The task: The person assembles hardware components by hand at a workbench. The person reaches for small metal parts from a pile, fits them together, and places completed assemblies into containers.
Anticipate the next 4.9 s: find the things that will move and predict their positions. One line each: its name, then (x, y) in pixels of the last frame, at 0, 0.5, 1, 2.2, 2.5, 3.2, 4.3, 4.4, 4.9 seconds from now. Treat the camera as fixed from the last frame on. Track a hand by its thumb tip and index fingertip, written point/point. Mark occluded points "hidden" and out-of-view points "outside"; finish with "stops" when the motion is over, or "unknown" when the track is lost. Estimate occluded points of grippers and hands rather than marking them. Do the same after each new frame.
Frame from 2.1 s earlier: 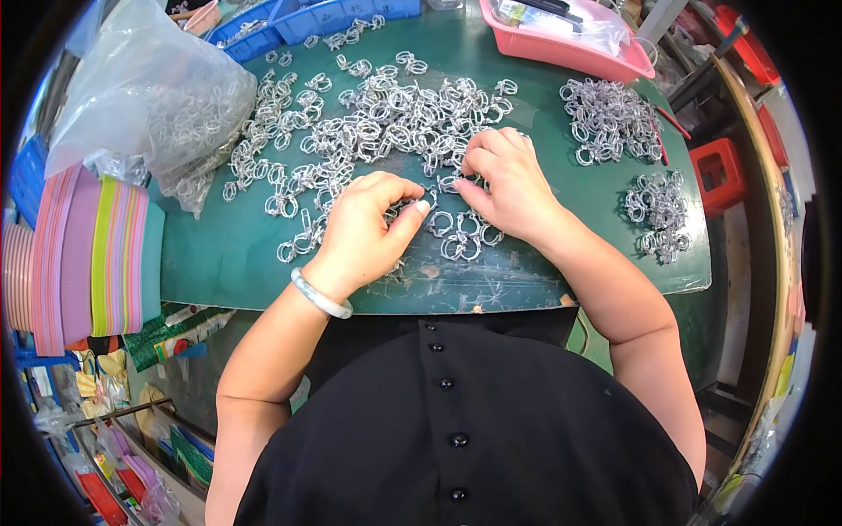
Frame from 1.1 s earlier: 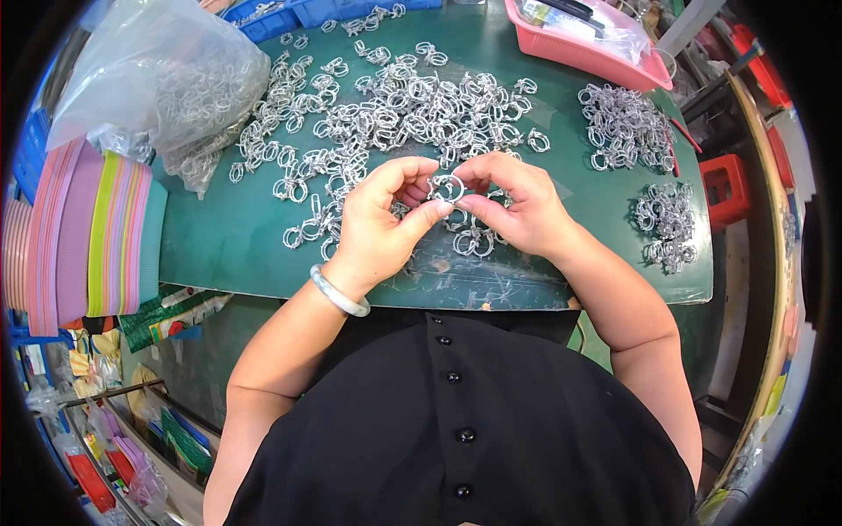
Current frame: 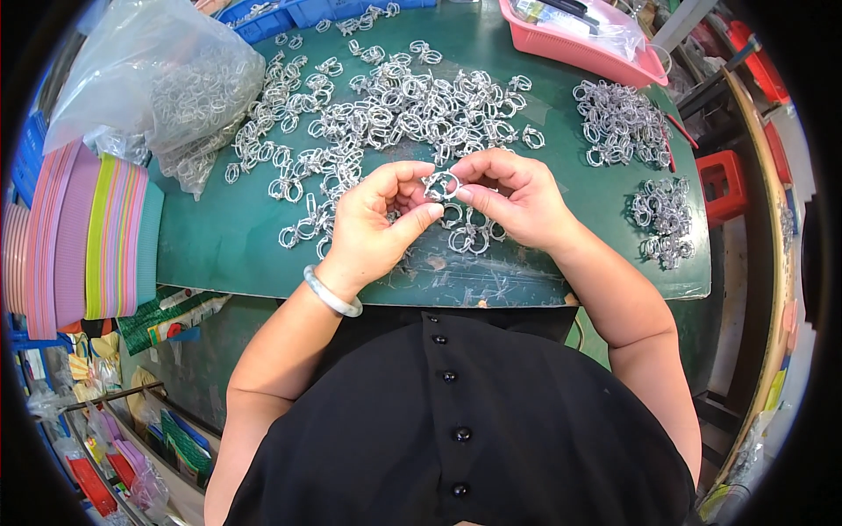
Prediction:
silver metal ring clasp: (441, 185) (444, 184) (444, 184) (442, 187) (437, 183) (399, 187) hidden hidden hidden
silver metal ring clasp: hidden hidden hidden hidden hidden hidden (452, 166) (453, 163) (453, 184)
left hand: (436, 213)/(428, 172) (431, 199)/(431, 162) (426, 196)/(425, 160) (431, 205)/(425, 153) (419, 198)/(427, 165) (370, 181)/(393, 151) unknown
right hand: (459, 193)/(453, 175) (461, 195)/(457, 158) (462, 194)/(459, 157) (463, 198)/(453, 152) (467, 194)/(456, 147) (487, 172)/(481, 156) (462, 168)/(455, 158) (464, 162)/(459, 152) (463, 182)/(462, 176)

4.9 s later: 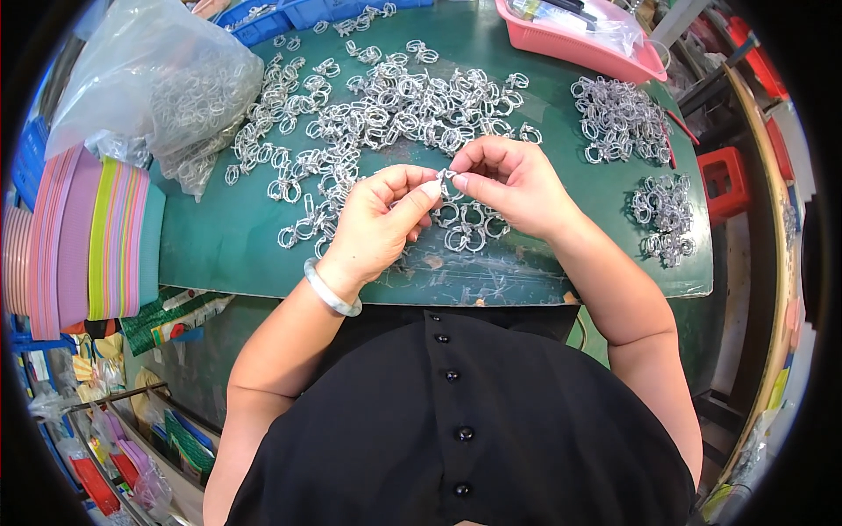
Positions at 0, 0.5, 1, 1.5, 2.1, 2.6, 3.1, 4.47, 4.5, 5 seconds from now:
silver metal ring clasp: hidden (403, 207) (403, 211) (403, 215) (394, 199) (392, 199) (391, 201) (382, 212) (382, 212) (390, 221)
silver metal ring clasp: (449, 183) (445, 184) (442, 184) (436, 179) (439, 179) (436, 183) (435, 186) (390, 194) (389, 194) (397, 210)
left hand: (436, 189)/(442, 183) (440, 206)/(439, 182) (422, 183)/(431, 178) (408, 172)/(428, 178) (426, 196)/(427, 163) (425, 200)/(421, 151) (423, 203)/(417, 148) (383, 169)/(405, 156) (383, 171)/(405, 158) (407, 185)/(420, 171)
right hand: (459, 180)/(458, 175) (457, 183)/(447, 171) (461, 174)/(451, 165) (459, 177)/(447, 168) (456, 189)/(449, 168) (455, 195)/(446, 159) (455, 196)/(446, 166) (495, 135)/(489, 118) (498, 133)/(492, 116) (504, 135)/(501, 128)

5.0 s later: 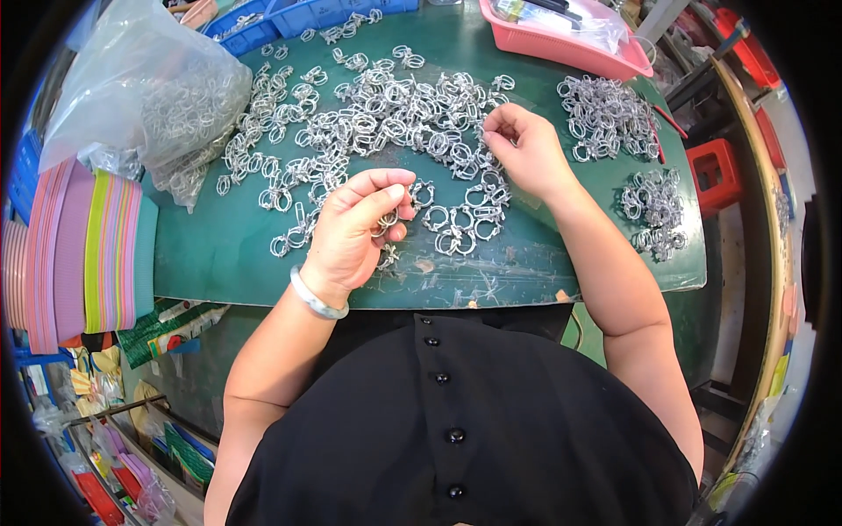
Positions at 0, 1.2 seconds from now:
silver metal ring clasp: (484, 135) (445, 193)
left hand: (396, 191)/(408, 176) (427, 207)/(433, 212)
right hand: (491, 137)/(488, 130) (461, 179)/(443, 173)

